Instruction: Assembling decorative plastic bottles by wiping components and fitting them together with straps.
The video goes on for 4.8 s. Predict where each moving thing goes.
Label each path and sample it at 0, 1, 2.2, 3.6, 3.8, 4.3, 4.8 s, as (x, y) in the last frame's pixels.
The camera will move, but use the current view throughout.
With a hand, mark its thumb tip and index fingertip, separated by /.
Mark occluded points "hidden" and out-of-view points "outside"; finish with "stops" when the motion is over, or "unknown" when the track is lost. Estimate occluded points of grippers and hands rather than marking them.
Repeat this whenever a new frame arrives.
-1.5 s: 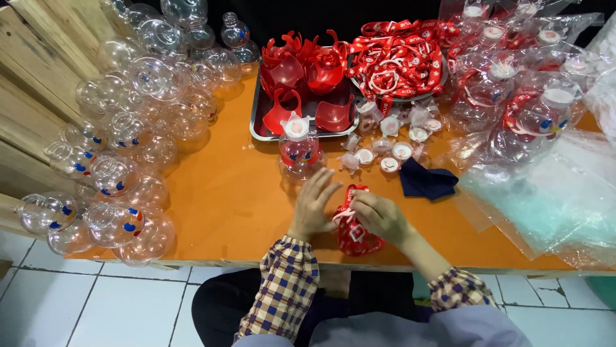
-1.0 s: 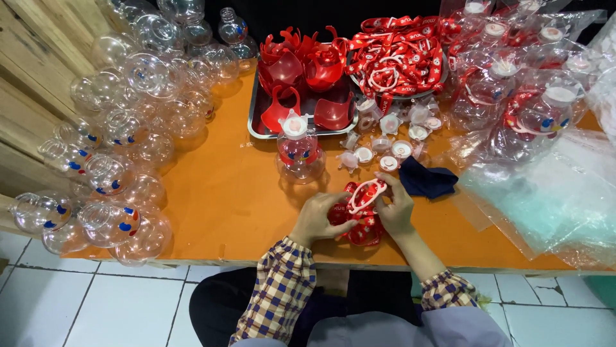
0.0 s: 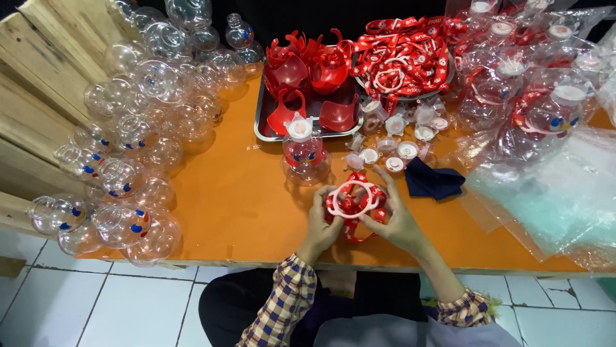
red lanyard strap with pink ring: (355, 203) (368, 201) (373, 196) (355, 183) (357, 185) (362, 194) (350, 200)
left hand: (339, 216)/(333, 187) (335, 194)/(329, 188) (318, 194)/(326, 194) (290, 178)/(287, 174) (294, 181)/(292, 177) (301, 192)/(301, 193) (289, 193)/(296, 202)
right hand: (361, 220)/(377, 165) (400, 192)/(401, 183) (418, 171)/(407, 173) (420, 169)/(418, 167) (428, 167)/(425, 167) (428, 173)/(431, 174) (411, 189)/(408, 188)

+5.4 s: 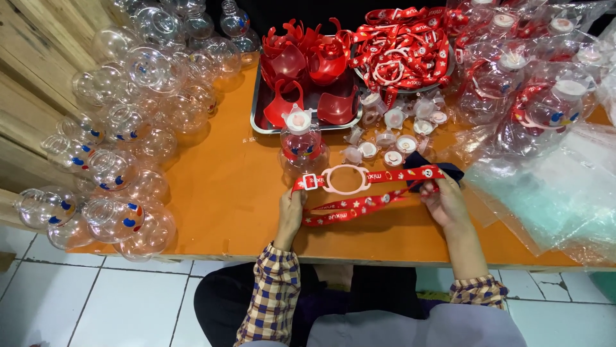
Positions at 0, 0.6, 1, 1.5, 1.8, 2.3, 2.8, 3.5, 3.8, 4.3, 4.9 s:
left hand: (303, 190)/(305, 203) (302, 189)/(294, 182) (299, 186)/(291, 180) (303, 191)/(291, 184) (308, 195)/(291, 185) (294, 187)/(290, 186) (292, 187)/(292, 186) (319, 203)/(308, 200) (313, 203)/(308, 196) (310, 202)/(302, 195) (325, 208)/(315, 201)
right hand: (432, 169)/(430, 178) (445, 168)/(441, 167) (442, 169)/(438, 165) (437, 176)/(442, 166) (427, 179)/(429, 167) (441, 173)/(437, 167) (437, 176)/(435, 168) (422, 192)/(419, 179) (382, 206)/(373, 182) (386, 203)/(387, 193) (390, 198)/(391, 185)

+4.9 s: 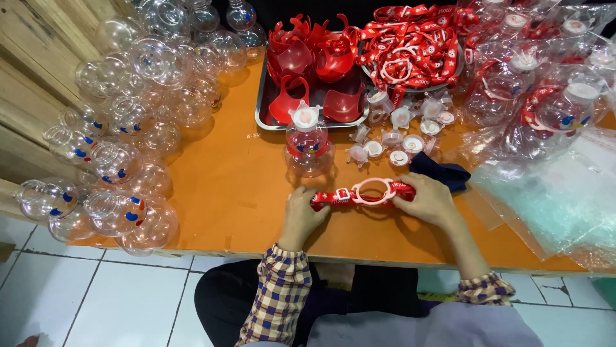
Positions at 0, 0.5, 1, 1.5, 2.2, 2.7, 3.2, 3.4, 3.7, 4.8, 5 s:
red lanyard strap with pink ring: (368, 194) (372, 196) (381, 181) (379, 183) (384, 189) (375, 194) (360, 192) (358, 190) (364, 189) (378, 192) (377, 190)
left hand: (328, 207)/(319, 199) (328, 209)/(321, 198) (324, 214)/(318, 195) (326, 209)/(314, 198) (325, 213)/(320, 201) (325, 208)/(315, 199) (312, 204)/(302, 194) (313, 198)/(302, 194) (311, 191)/(301, 198) (315, 194)/(310, 195) (313, 193)/(311, 196)
right hand: (395, 198)/(396, 186) (408, 196)/(402, 184) (445, 168)/(435, 145) (439, 162)/(441, 154) (462, 158)/(423, 168) (441, 165)/(433, 175) (408, 192)/(417, 179) (414, 181)/(419, 187) (427, 172)/(422, 185) (334, 203)/(336, 189) (323, 199)/(324, 187)

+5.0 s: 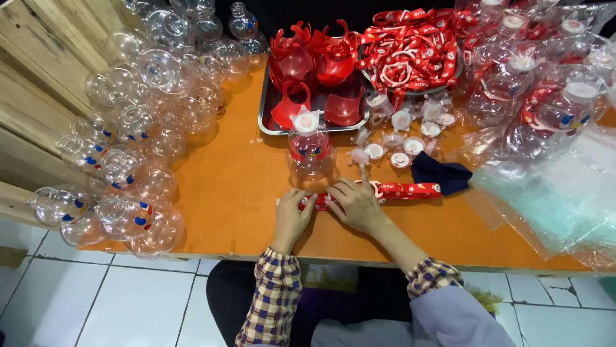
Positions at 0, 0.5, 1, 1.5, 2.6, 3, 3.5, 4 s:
red lanyard strap with pink ring: (379, 192) (382, 193) (384, 194) (384, 194) (382, 195) (355, 197) (355, 198) (375, 201)
left hand: (316, 195)/(314, 198) (312, 196)/(313, 197) (311, 196)/(314, 195) (325, 197)/(319, 194) (321, 201)/(319, 193) (303, 183)/(286, 174) (324, 167)/(287, 131) (326, 168)/(287, 141)
right hand: (326, 201)/(327, 189) (331, 200)/(333, 188) (331, 201)/(336, 188) (331, 201)/(336, 188) (335, 204)/(334, 188) (357, 191)/(358, 173) (354, 211)/(359, 184) (388, 202)/(384, 190)

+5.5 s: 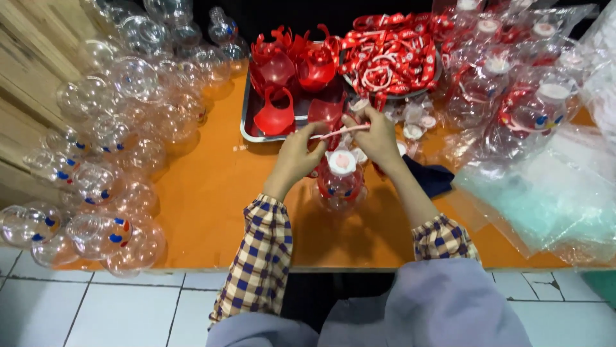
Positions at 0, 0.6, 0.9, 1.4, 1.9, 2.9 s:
red lanyard strap with pink ring: (343, 137) (340, 130) (337, 138) (345, 156) (343, 170) (343, 176)
left hand: (327, 146)/(329, 129) (316, 126)/(325, 112) (316, 138)/(317, 123) (319, 161)/(329, 149) (325, 175)/(322, 141) (332, 185)/(324, 174)
right hand: (341, 123)/(355, 128) (353, 139)/(352, 123) (359, 143)/(352, 131) (368, 166)/(362, 149) (358, 180)/(362, 165) (359, 177)/(361, 169)

